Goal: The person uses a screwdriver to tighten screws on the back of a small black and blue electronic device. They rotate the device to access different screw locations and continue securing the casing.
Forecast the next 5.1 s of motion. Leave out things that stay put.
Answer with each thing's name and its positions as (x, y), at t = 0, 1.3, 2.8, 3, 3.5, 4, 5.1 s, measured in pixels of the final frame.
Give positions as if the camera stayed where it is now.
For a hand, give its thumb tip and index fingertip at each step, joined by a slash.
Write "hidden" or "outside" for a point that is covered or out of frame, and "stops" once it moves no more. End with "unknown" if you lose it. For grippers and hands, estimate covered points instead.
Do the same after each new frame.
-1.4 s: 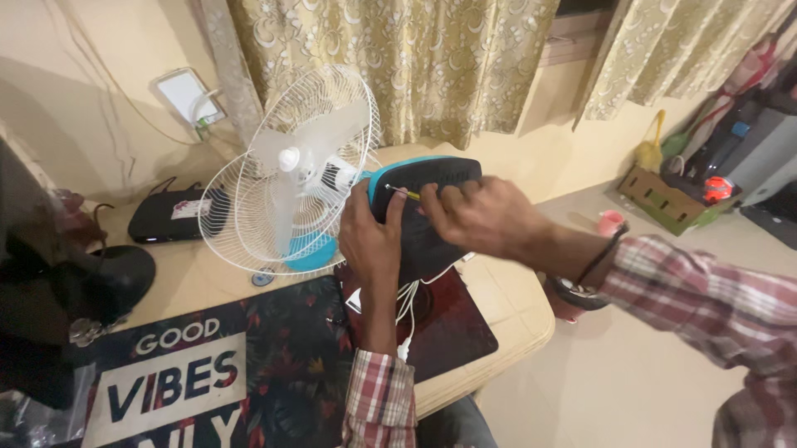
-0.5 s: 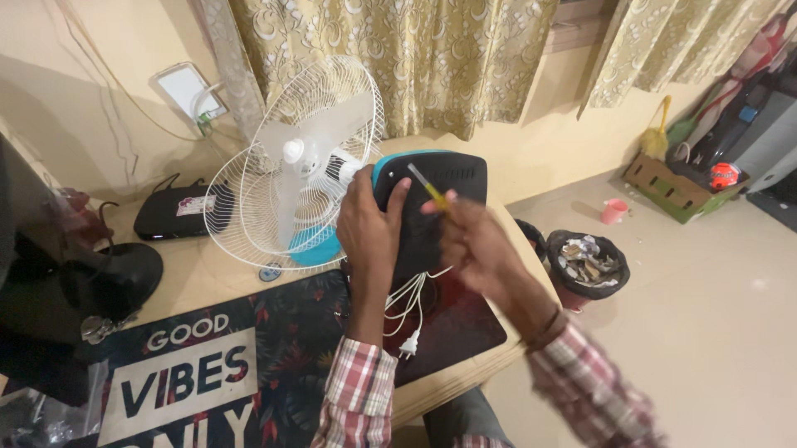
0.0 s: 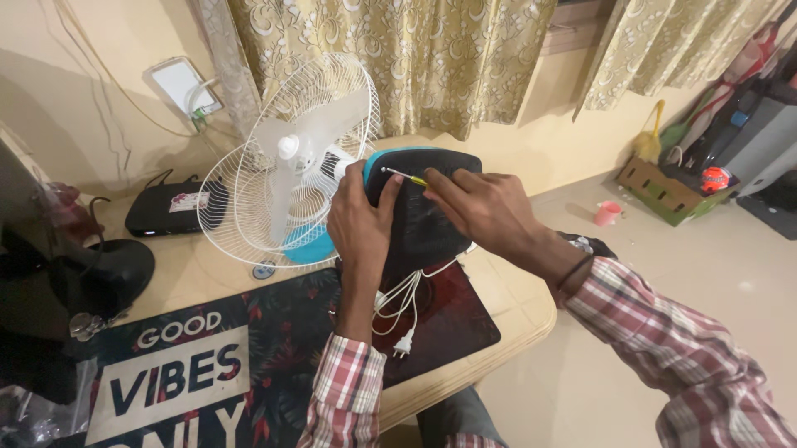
blue and white table fan with black base: (351, 199) (352, 199) (361, 194) (356, 186) (354, 197) (365, 200) (365, 183)
yellow-handled screwdriver: (417, 182) (412, 181) (452, 204) (520, 215) (481, 198) (480, 192) (508, 244)
left hand: (399, 175)/(365, 165) (396, 172)/(364, 170) (404, 172)/(370, 164) (365, 177)/(338, 169) (345, 223)/(317, 211) (415, 201)/(378, 145) (411, 178)/(402, 123)
right hand: (430, 199)/(428, 174) (424, 200)/(423, 174) (469, 210)/(451, 224) (512, 226)/(509, 231) (483, 200)/(446, 200) (475, 190)/(451, 196) (492, 245)/(492, 242)

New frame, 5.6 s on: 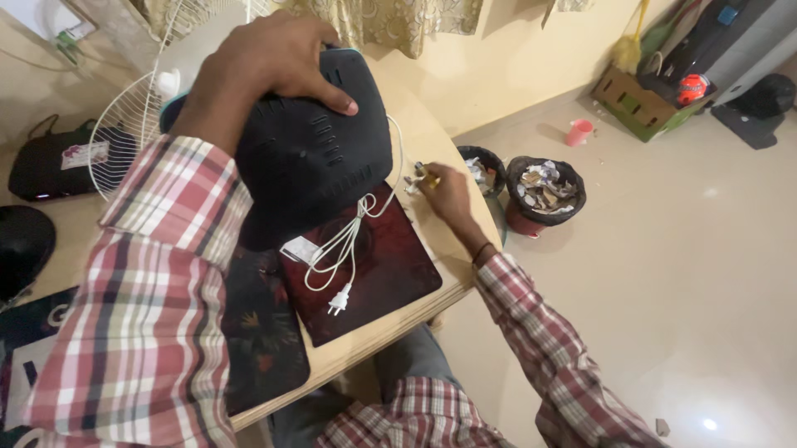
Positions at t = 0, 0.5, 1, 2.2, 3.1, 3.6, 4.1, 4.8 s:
blue and white table fan with black base: (268, 137) (271, 133) (268, 134) (269, 135) (265, 163) (259, 158) (254, 159) (249, 160)
yellow-handled screwdriver: (430, 179) (400, 185) (417, 184) (441, 186) (467, 194) (444, 164) (445, 158) (472, 175)
small black rubber foot: (424, 168) (424, 168) (424, 168) (424, 168) (424, 168) (424, 168) (433, 165) (442, 186)
small white plastic knob: (412, 189) hidden hidden hidden (450, 196) (431, 200) stops
left hand: (342, 115)/(331, 40) (347, 111)/(332, 45) (340, 120)/(323, 41) (342, 121)/(325, 43) (363, 196)/(337, 149) (348, 176)/(319, 126) (354, 175)/(323, 130) (357, 160)/(331, 112)
right hand: (416, 183)/(420, 172) (395, 192)/(398, 182) (408, 193)/(409, 182) (435, 197)/(436, 187) (445, 194)/(449, 189) (426, 173)/(432, 162) (430, 161)/(439, 156) (452, 178)/(449, 180)

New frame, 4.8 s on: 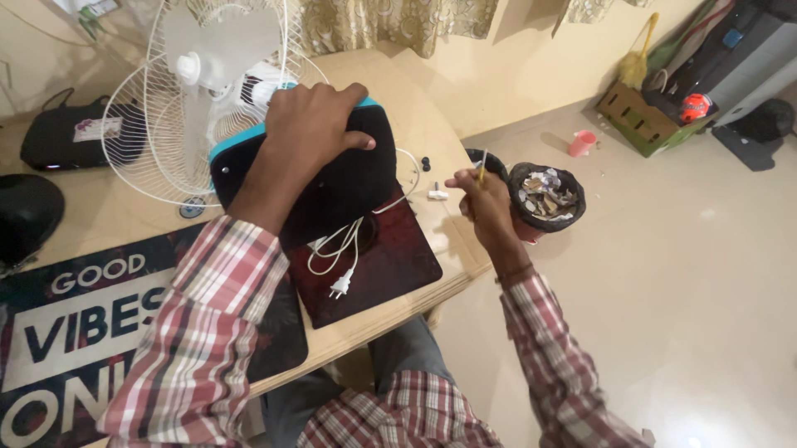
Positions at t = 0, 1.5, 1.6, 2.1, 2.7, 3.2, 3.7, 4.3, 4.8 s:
blue and white table fan with black base: (268, 139) (293, 147) stops
yellow-handled screwdriver: (481, 174) (449, 154) (447, 161) (416, 183) (430, 173) (433, 180) (437, 184) (439, 182) (435, 188)
small black rubber foot: (452, 182) (418, 166) (408, 168) (383, 182) (381, 164) (389, 173) (388, 177) (394, 179) (394, 182)
small silver screw: hidden hidden hidden hidden (379, 188) (387, 182) (388, 185) (396, 185) (396, 191)
left hand: (373, 149)/(352, 100) (388, 156)/(381, 126) (382, 161)/(380, 136) (374, 188)/(373, 174) (377, 194)/(372, 183) (386, 187)/(380, 180) (386, 192)/(380, 185) (392, 191)/(384, 188) (392, 195)/(387, 188)
right hand: (461, 175)/(458, 177) (427, 152)/(421, 156) (427, 155)/(422, 157) (388, 181)/(388, 191) (395, 168)/(387, 153) (402, 173)/(389, 171) (403, 179)/(393, 177) stops

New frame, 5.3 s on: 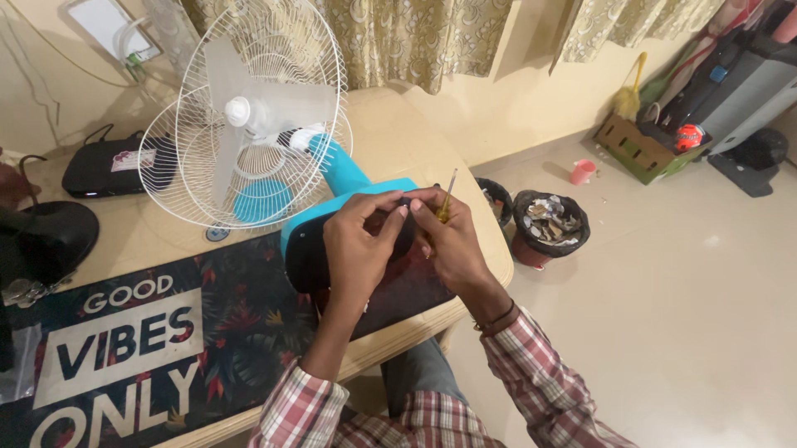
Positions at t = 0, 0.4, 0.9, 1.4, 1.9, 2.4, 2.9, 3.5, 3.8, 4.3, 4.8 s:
blue and white table fan with black base: (319, 172) (319, 172) (319, 172) (318, 173) (310, 167) (281, 161) (277, 162) (279, 166) (280, 166) (287, 163) (282, 160)
yellow-handled screwdriver: (445, 208) (444, 215) (466, 204) (475, 202) (460, 193) (428, 145) (416, 149) (412, 162) (413, 151) (422, 138) (423, 135)
small black rubber foot: (406, 202) (405, 208) (423, 202) (443, 202) (433, 188) (393, 136) (382, 137) (382, 145) (384, 145) stops
small silver screw: (406, 205) hidden hidden hidden hidden (388, 131) (384, 140) hidden hidden hidden hidden
left hand: (402, 209)/(397, 194) (399, 210)/(394, 200) (413, 212)/(408, 182) (409, 227)/(401, 165) (400, 194)/(377, 158) (376, 162)/(356, 126) (372, 164)/(359, 127) (376, 165)/(359, 123) (378, 164)/(363, 121) (384, 155)/(374, 116) (386, 152)/(400, 122)
right hand: (414, 202)/(404, 202) (406, 214)/(403, 203) (431, 202)/(424, 197) (451, 203)/(448, 197) (436, 191)/(431, 186) (399, 137)/(394, 131) (390, 140)/(387, 130) (386, 147)/(384, 136) (386, 142)/(392, 134) (396, 140)/(386, 133) (393, 140)/(396, 135)

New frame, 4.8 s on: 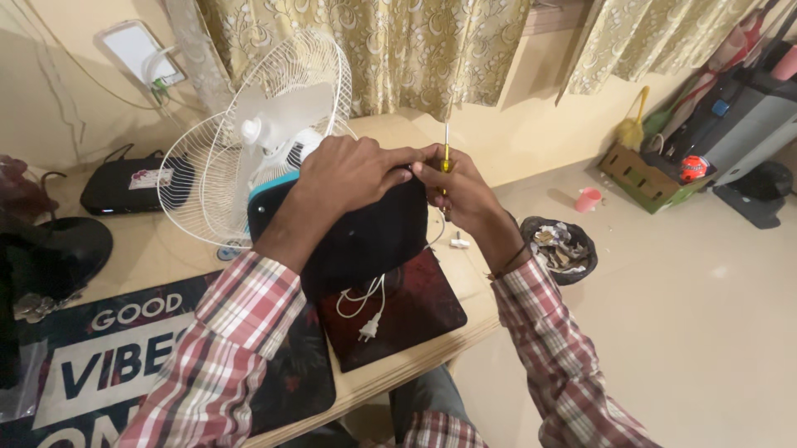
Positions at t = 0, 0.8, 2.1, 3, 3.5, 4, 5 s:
blue and white table fan with black base: (311, 183) (302, 170) (306, 178) (315, 184) (316, 184) (314, 186) (303, 178)
yellow-handled screwdriver: (445, 162) (494, 208) (427, 171) (437, 184) (442, 189) (432, 177) (469, 179)
small black rubber foot: (410, 165) (401, 150) (405, 152) (417, 154) (416, 159) (414, 158) (399, 154)
left hand: (412, 177)/(425, 150) (399, 162)/(406, 143) (404, 163)/(406, 141) (414, 165)/(415, 145) (414, 171)/(415, 146) (411, 171)/(413, 145) (399, 167)/(399, 144)
right hand: (417, 166)/(419, 161) (500, 199)/(491, 198) (431, 185)/(426, 166) (446, 177)/(444, 186) (433, 190)/(444, 188) (432, 175)/(437, 181) (456, 186)/(459, 162)

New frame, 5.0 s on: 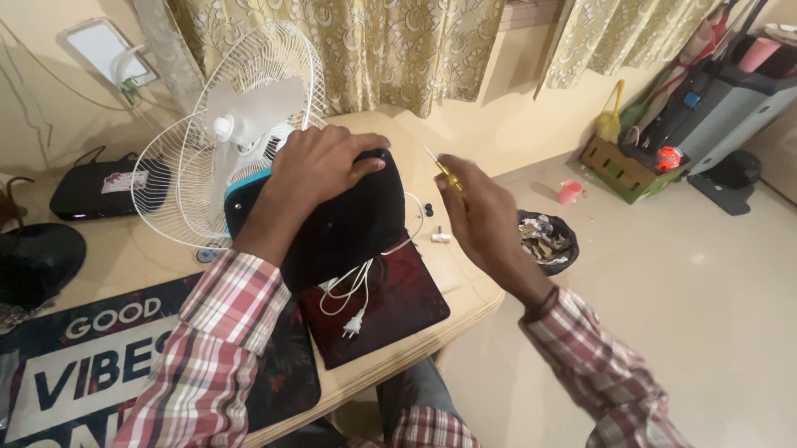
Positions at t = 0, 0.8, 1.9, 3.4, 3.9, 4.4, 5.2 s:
yellow-handled screwdriver: (450, 177) (403, 173) (411, 173) (393, 191) (402, 185) (404, 186) (407, 198)
small black rubber foot: (381, 153) (382, 157) (394, 157) (376, 175) (388, 169) (389, 168) (380, 169)
small silver screw: hidden (383, 158) (395, 158) (376, 175) (388, 169) (389, 168) (380, 169)
left hand: (381, 166)/(381, 143) (377, 175)/(360, 139) (380, 196)/(353, 160) (371, 205)/(348, 172) (381, 198)/(359, 173) (382, 192)/(359, 169) (375, 199)/(357, 173)
right hand: (437, 184)/(439, 160) (412, 191)/(401, 168) (416, 169)/(409, 173) (400, 209)/(395, 186) (403, 202)/(408, 185) (412, 185)/(397, 198) (410, 205)/(397, 201)

